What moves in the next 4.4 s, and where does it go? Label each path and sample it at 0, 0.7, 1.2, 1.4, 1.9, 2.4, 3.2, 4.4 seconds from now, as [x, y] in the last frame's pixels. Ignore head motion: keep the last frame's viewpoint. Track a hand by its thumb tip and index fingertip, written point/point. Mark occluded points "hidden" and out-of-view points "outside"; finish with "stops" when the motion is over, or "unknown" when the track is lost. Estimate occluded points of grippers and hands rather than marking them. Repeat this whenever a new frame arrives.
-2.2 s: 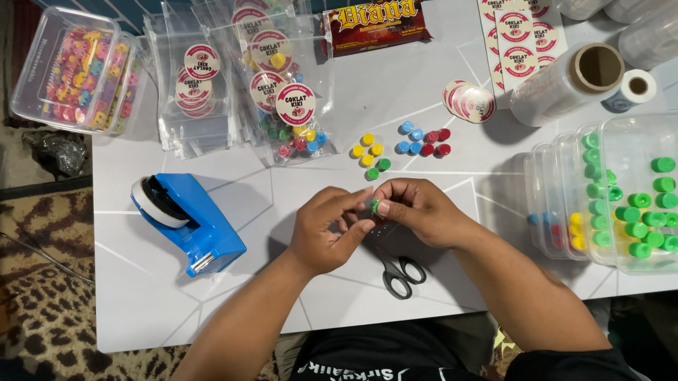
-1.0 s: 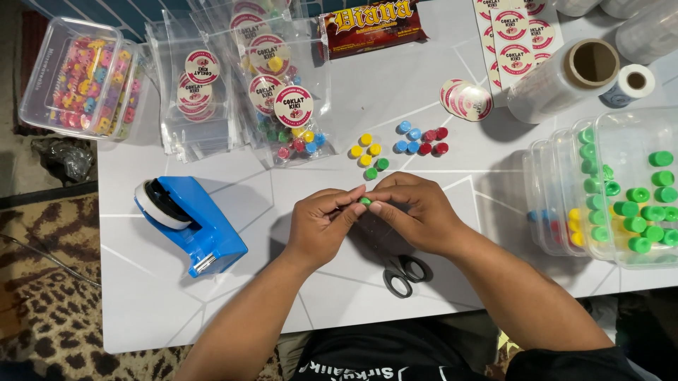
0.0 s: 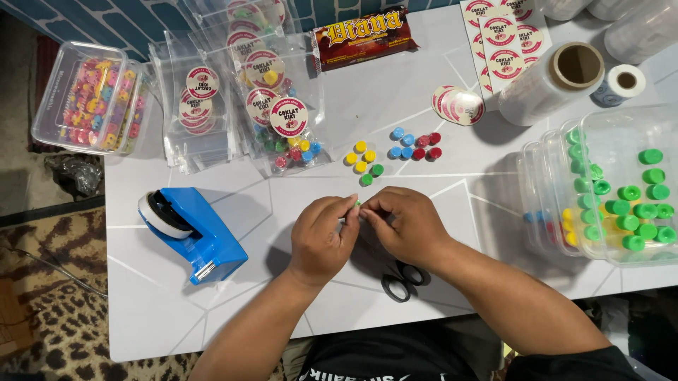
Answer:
green round candy: [358, 205] [358, 205] [361, 211] [365, 219] [359, 217] [361, 216] [364, 215] [381, 183]
left hand: [354, 204]/[355, 194] [365, 208]/[372, 205] [363, 213]/[349, 204] [375, 221]/[371, 198] [361, 215]/[361, 202] [365, 222]/[368, 203] [372, 220]/[365, 201] [328, 196]/[307, 167]
right hand: [365, 211]/[365, 215] [372, 204]/[364, 215] [366, 211]/[363, 221] [365, 216]/[369, 229] [356, 216]/[356, 228] [361, 218]/[364, 227] [368, 213]/[369, 216] [383, 227]/[388, 213]

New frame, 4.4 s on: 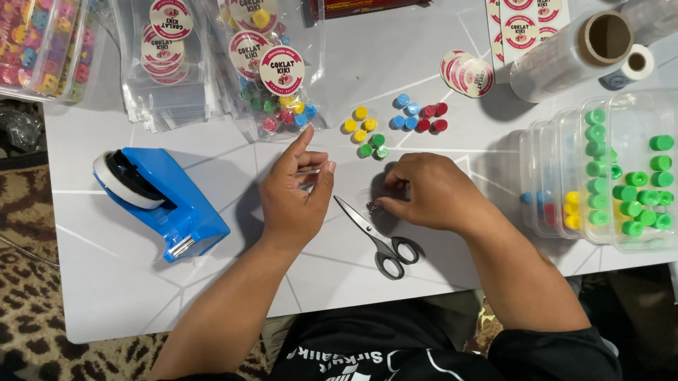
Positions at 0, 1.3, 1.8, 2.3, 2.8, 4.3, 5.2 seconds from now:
green round candy: hidden hidden hidden [632, 195] [410, 189] [360, 177] [362, 176]
small piece of clear plastic wrap: [373, 206] [378, 188] [369, 198] [368, 191] [363, 182] [355, 175] [368, 172]
left hand: [329, 164]/[307, 129] [365, 193]/[366, 191] [358, 194]/[358, 201] [357, 188]/[354, 197] [352, 182]/[351, 187] [350, 169]/[359, 178] [364, 181]/[362, 173]
right hand: [385, 201]/[390, 186] [392, 192]/[397, 194] [669, 207]/[662, 194] [628, 204]/[640, 190] [423, 190]/[409, 178] [367, 173]/[364, 168] [373, 168]/[375, 173]

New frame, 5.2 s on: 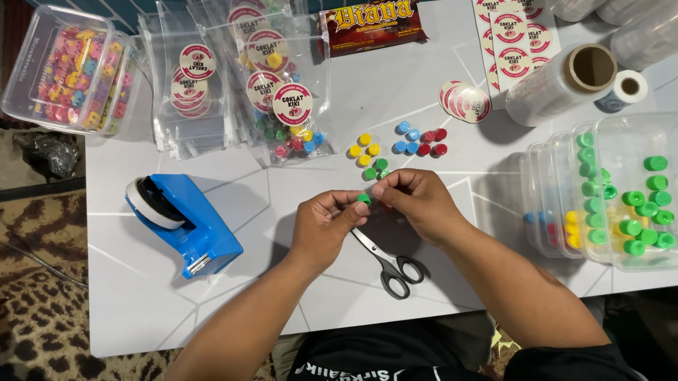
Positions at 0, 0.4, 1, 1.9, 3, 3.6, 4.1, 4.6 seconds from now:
left hand: [365, 203]/[363, 195] [364, 204]/[359, 196] [355, 193]/[359, 196] [375, 216]/[366, 205] [358, 202]/[350, 196] [363, 208]/[354, 200] [360, 205]/[352, 198] [359, 196]/[357, 191]
right hand: [373, 191]/[376, 196] [368, 209]/[373, 184] [367, 205]/[369, 192] [374, 200]/[368, 172] [371, 209]/[373, 212] [370, 199]/[369, 194] [370, 198]/[371, 201] [370, 200]/[366, 200]

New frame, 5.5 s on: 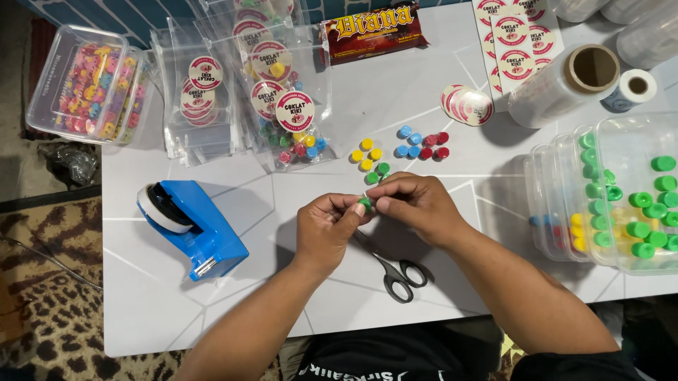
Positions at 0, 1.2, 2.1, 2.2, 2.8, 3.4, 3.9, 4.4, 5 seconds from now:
green round candy: [364, 202] [369, 194] [382, 202] [379, 206] [377, 210] [375, 207] [373, 205] [367, 197] [368, 201]
left hand: [365, 205]/[362, 202] [359, 202]/[367, 199] [360, 217]/[365, 210] [362, 209]/[368, 204] [377, 219]/[379, 215] [375, 219]/[378, 209] [373, 211]/[369, 195] [365, 200]/[365, 200] [368, 206]/[368, 205]
right hand: [377, 205]/[371, 196] [378, 193]/[376, 191] [383, 208]/[387, 202] [382, 211]/[386, 207] [380, 217]/[387, 217] [374, 214]/[378, 216] [374, 213]/[376, 209] [378, 199]/[366, 187] [377, 199]/[377, 201]

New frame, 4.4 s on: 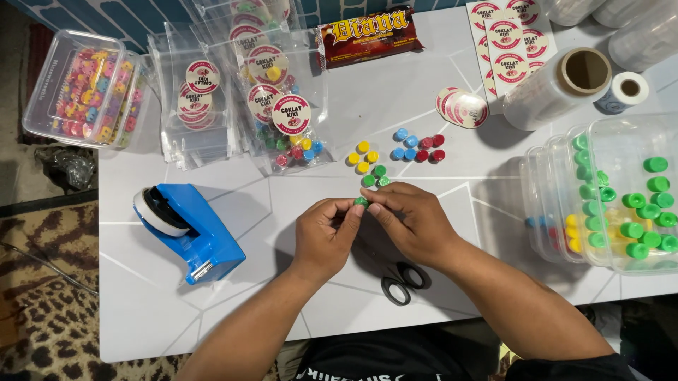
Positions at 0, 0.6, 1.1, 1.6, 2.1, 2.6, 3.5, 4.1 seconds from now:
left hand: [359, 204]/[360, 204] [362, 209]/[363, 209] [359, 202]/[367, 209] [349, 205]/[353, 207] [356, 207]/[355, 201] [370, 207]/[369, 198] [370, 218]/[368, 206] [370, 219]/[367, 206]
right hand: [372, 203]/[360, 191] [371, 203]/[371, 205] [363, 209]/[366, 206] [376, 204]/[373, 189] [365, 211]/[368, 220] [374, 202]/[370, 211] [364, 213]/[364, 221] [366, 209]/[369, 220]

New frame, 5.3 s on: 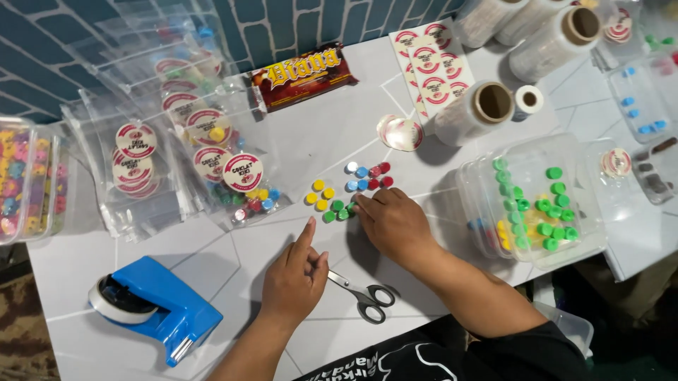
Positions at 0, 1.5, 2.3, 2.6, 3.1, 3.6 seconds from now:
left hand: [324, 255]/[311, 223] [299, 222]/[297, 252] [309, 263]/[313, 224] [314, 260]/[322, 227] [318, 264]/[332, 229] [319, 264]/[333, 230]
right hand: [359, 206]/[358, 198] [607, 210]/[597, 210] [604, 208]/[602, 210] [603, 208]/[609, 210] [606, 209]/[608, 212] [607, 202]/[608, 208]

